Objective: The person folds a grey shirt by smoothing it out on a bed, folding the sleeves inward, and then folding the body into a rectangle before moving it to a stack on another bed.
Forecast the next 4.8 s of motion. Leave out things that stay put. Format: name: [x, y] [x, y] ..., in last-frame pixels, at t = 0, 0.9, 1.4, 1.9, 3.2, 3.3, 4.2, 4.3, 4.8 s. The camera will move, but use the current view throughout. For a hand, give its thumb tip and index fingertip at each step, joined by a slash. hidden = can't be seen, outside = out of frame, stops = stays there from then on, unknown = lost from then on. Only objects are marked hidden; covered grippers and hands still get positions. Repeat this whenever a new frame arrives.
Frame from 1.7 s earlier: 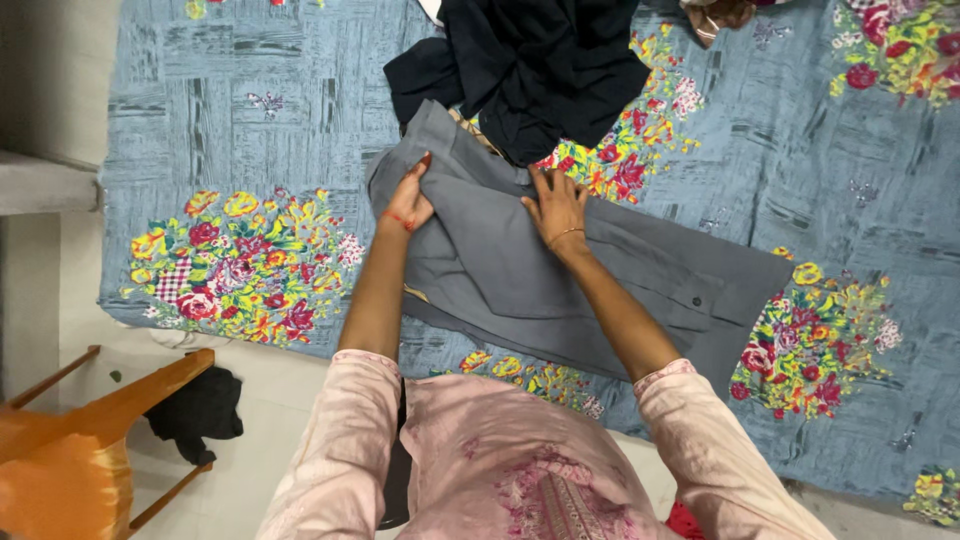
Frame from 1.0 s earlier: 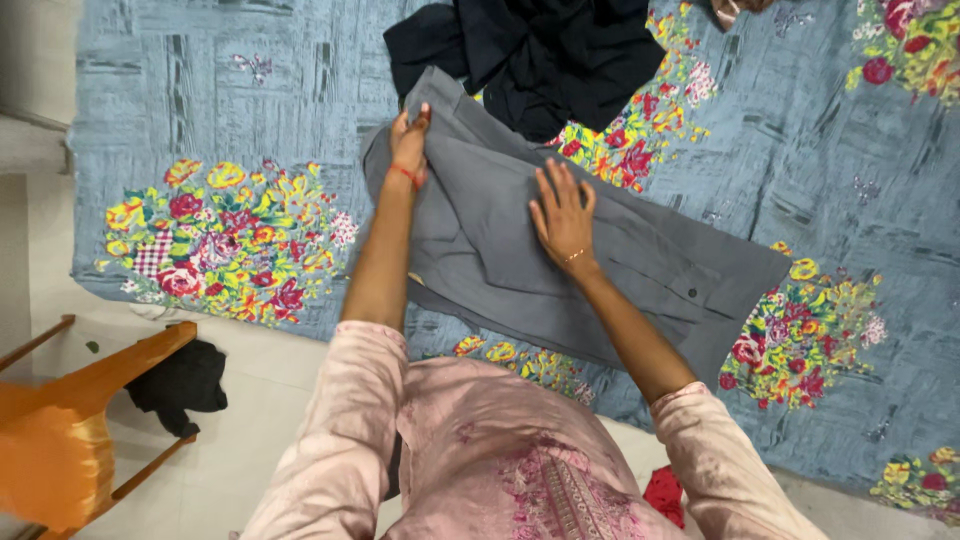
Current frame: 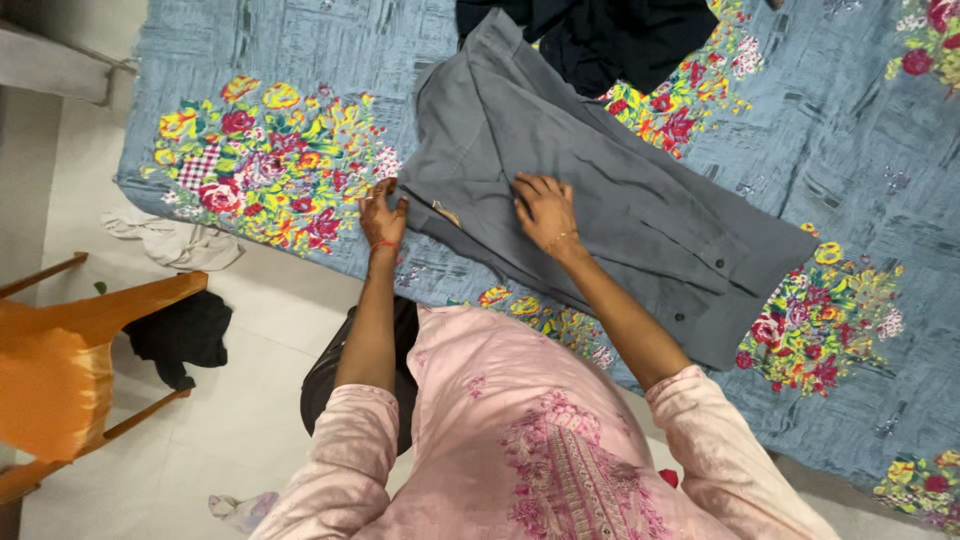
grey button-up shirt: [593, 207] [590, 203] [591, 203] [594, 201] [610, 214] [615, 217] [621, 224] [624, 223] [631, 225]
left hand: [408, 195]/[393, 178] [426, 171]/[423, 155] [528, 182]/[519, 168] [546, 157]/[552, 144] [443, 160]/[443, 154] [467, 162]/[462, 143] [621, 279]/[629, 243] [638, 282]/[649, 247] [729, 282]/[727, 249]
right hand: [517, 205]/[515, 183] [519, 193]/[514, 162] [569, 175]/[558, 148] [583, 178]/[569, 156] [587, 258]/[614, 231] [611, 272]/[641, 249] [726, 344]/[762, 353] [727, 344]/[759, 351] [734, 350]/[734, 338]

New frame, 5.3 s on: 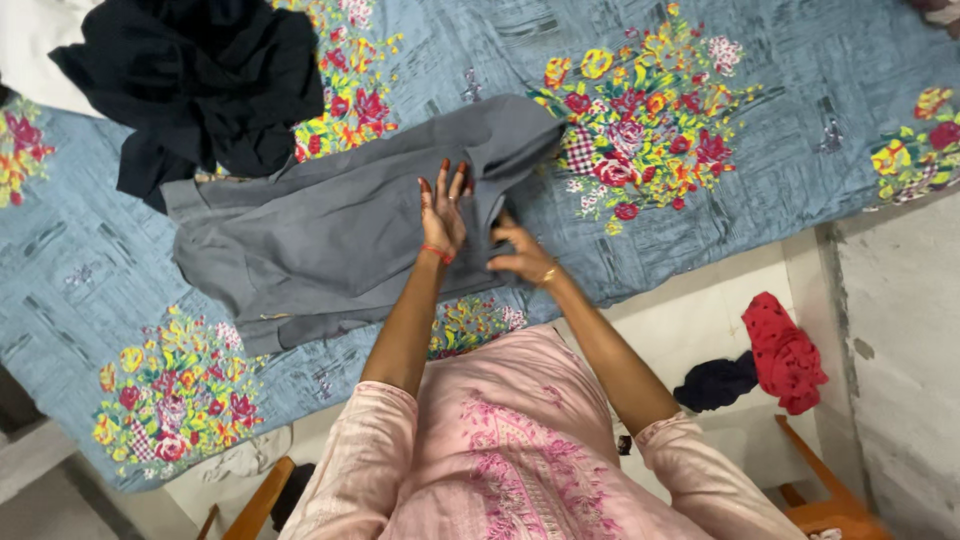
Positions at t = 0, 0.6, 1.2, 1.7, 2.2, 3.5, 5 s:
grey button-up shirt: [367, 233] [328, 239] [314, 245] stops
left hand: [420, 181]/[450, 159] [374, 204]/[384, 192] [417, 215]/[392, 165] [315, 183]/[324, 184] [321, 168]/[309, 161] [344, 199]/[320, 178] [438, 194]/[389, 172]
right hand: [491, 267]/[491, 245] [406, 301]/[404, 286] [424, 292]/[412, 268] [415, 323]/[384, 287] [415, 330]/[380, 292] [377, 296]/[374, 269] [441, 261]/[465, 202]

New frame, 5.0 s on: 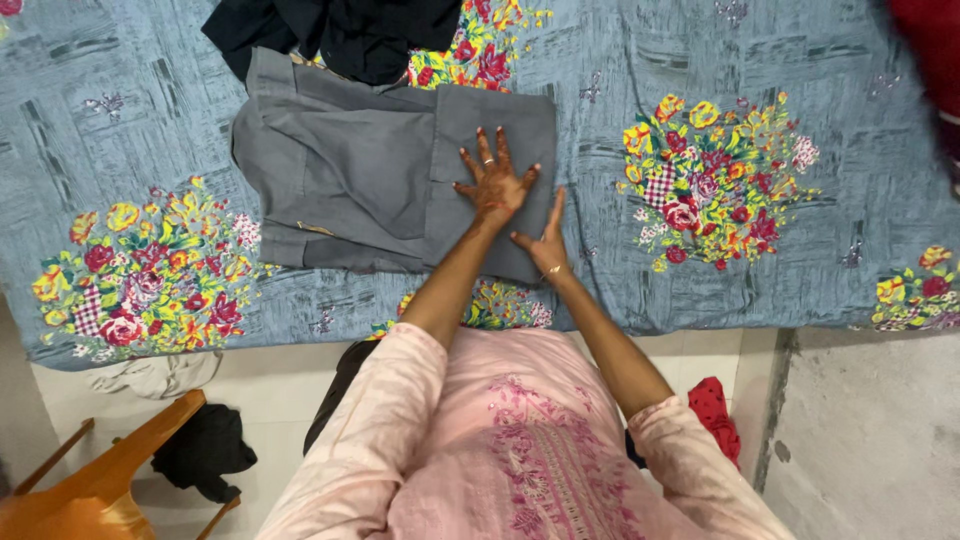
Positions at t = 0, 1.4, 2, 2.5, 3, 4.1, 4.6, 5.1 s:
grey button-up shirt: [402, 177] [339, 174] [326, 172] [328, 172] [340, 169] [333, 169] [336, 171] [321, 170]
left hand: [539, 170]/[498, 131] [362, 136]/[397, 141] [356, 137]/[364, 128] [359, 124]/[349, 113] [349, 100]/[352, 94] [347, 77]/[332, 60] [364, 166]/[350, 135] [333, 150]/[325, 120]
right hand: [512, 234]/[558, 187] [386, 254]/[397, 192] [310, 261]/[328, 204] [364, 282]/[368, 228] [420, 279]/[414, 232] [337, 278]/[328, 232] [426, 219]/[454, 207] [377, 215]/[402, 191]

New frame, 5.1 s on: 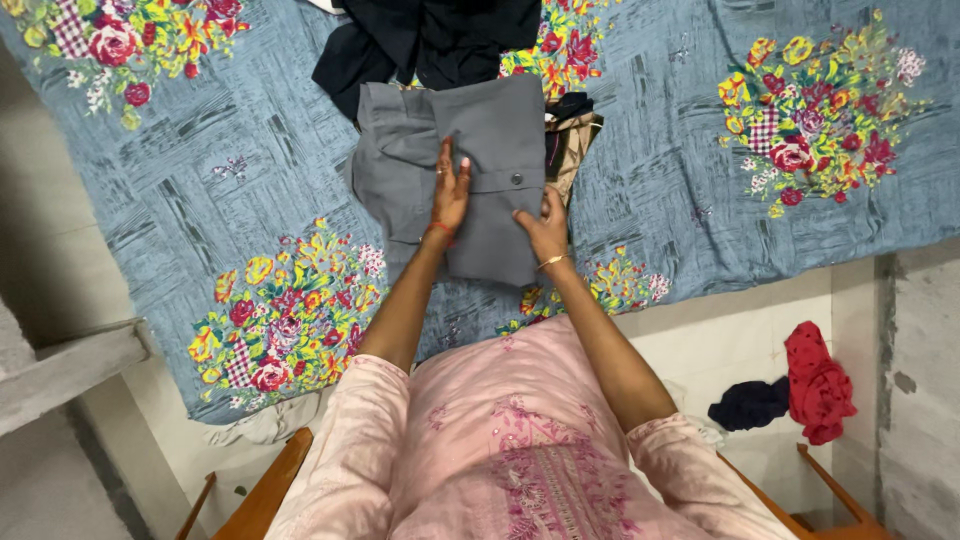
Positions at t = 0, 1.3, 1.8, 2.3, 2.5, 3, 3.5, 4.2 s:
grey button-up shirt: [454, 183] [388, 191] [389, 190] [389, 192] [396, 189] [426, 227] [472, 235] [469, 233]
left hand: [466, 161]/[446, 135] [343, 157]/[318, 146] [416, 165]/[402, 128] [411, 157]/[393, 121] [394, 143]/[367, 116] [289, 217]/[335, 184] [375, 255]/[372, 243] [438, 230]/[412, 212]
right hand: [515, 214]/[533, 186] [418, 257]/[430, 213] [430, 244]/[452, 221] [413, 245]/[434, 220] [420, 244]/[440, 211] [485, 269]/[452, 248] [533, 299]/[507, 268] [505, 224]/[508, 202]

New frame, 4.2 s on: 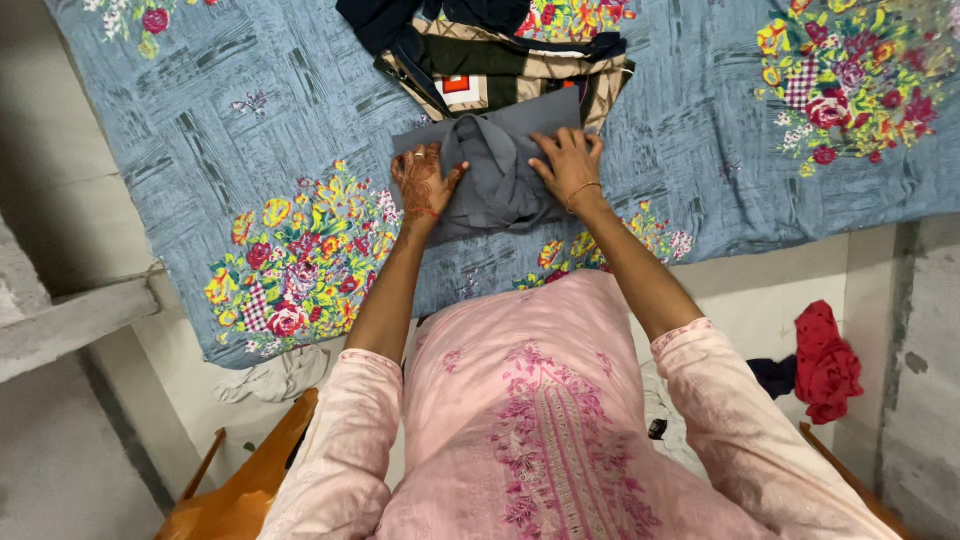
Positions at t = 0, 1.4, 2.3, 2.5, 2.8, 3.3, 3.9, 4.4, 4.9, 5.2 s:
grey button-up shirt: [495, 170] [496, 146] [496, 155] [494, 155] [493, 157] [494, 154] [491, 153] [494, 152] [493, 157] [494, 165]
left hand: [463, 165]/[437, 147] [487, 105]/[505, 89] [473, 175]/[490, 148] [473, 216]/[496, 180] [471, 198]/[487, 175] [485, 157]/[488, 141] [476, 161]/[475, 128] [475, 174]/[446, 142] [426, 168]/[366, 158] [420, 183]/[399, 184]
right hand: [533, 159]/[538, 136] [482, 164]/[514, 137] [541, 190]/[513, 152] [529, 187]/[511, 174] [529, 182]/[517, 170] [512, 188]/[506, 175] [502, 167]/[507, 152] [497, 172]/[516, 124] [574, 136]/[604, 104] [562, 140]/[587, 117]

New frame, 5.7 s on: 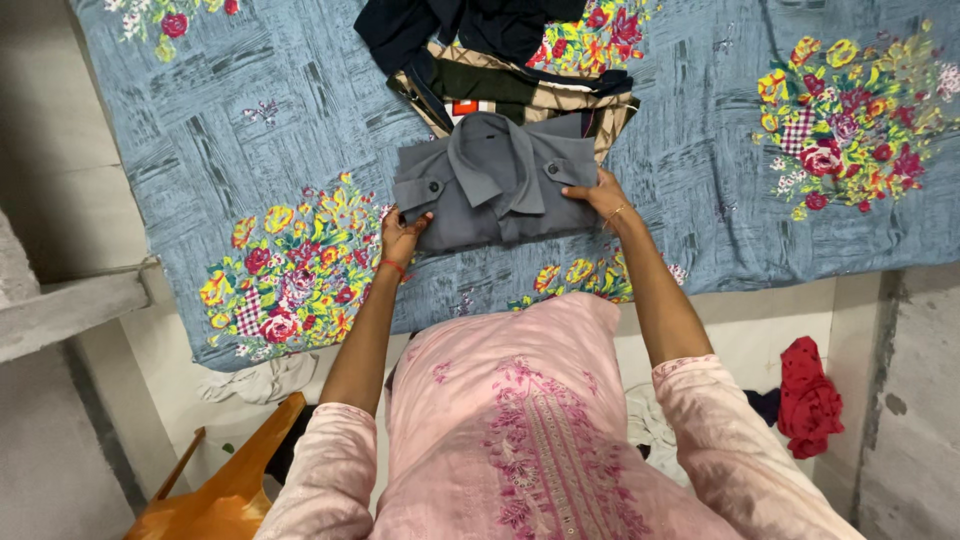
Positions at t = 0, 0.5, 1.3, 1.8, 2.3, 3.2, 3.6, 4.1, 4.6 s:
grey button-up shirt: [498, 189] [504, 170] [494, 170] [494, 172] [492, 174] [493, 189] stops
left hand: [430, 215]/[420, 202] [412, 195]/[395, 171] [410, 185]/[376, 176] [474, 242]/[467, 205] [459, 233]/[458, 196] [477, 250]/[466, 211] [479, 240]/[484, 212] [482, 238]/[489, 204] [479, 234]/[476, 201]
right hand: [565, 191]/[570, 172] [573, 160]/[573, 149] [572, 159]/[604, 138] [536, 232]/[530, 191] [544, 220]/[529, 182] [532, 221]/[531, 198] [512, 207]/[502, 190] [507, 218]/[507, 206] [499, 204]/[512, 176]

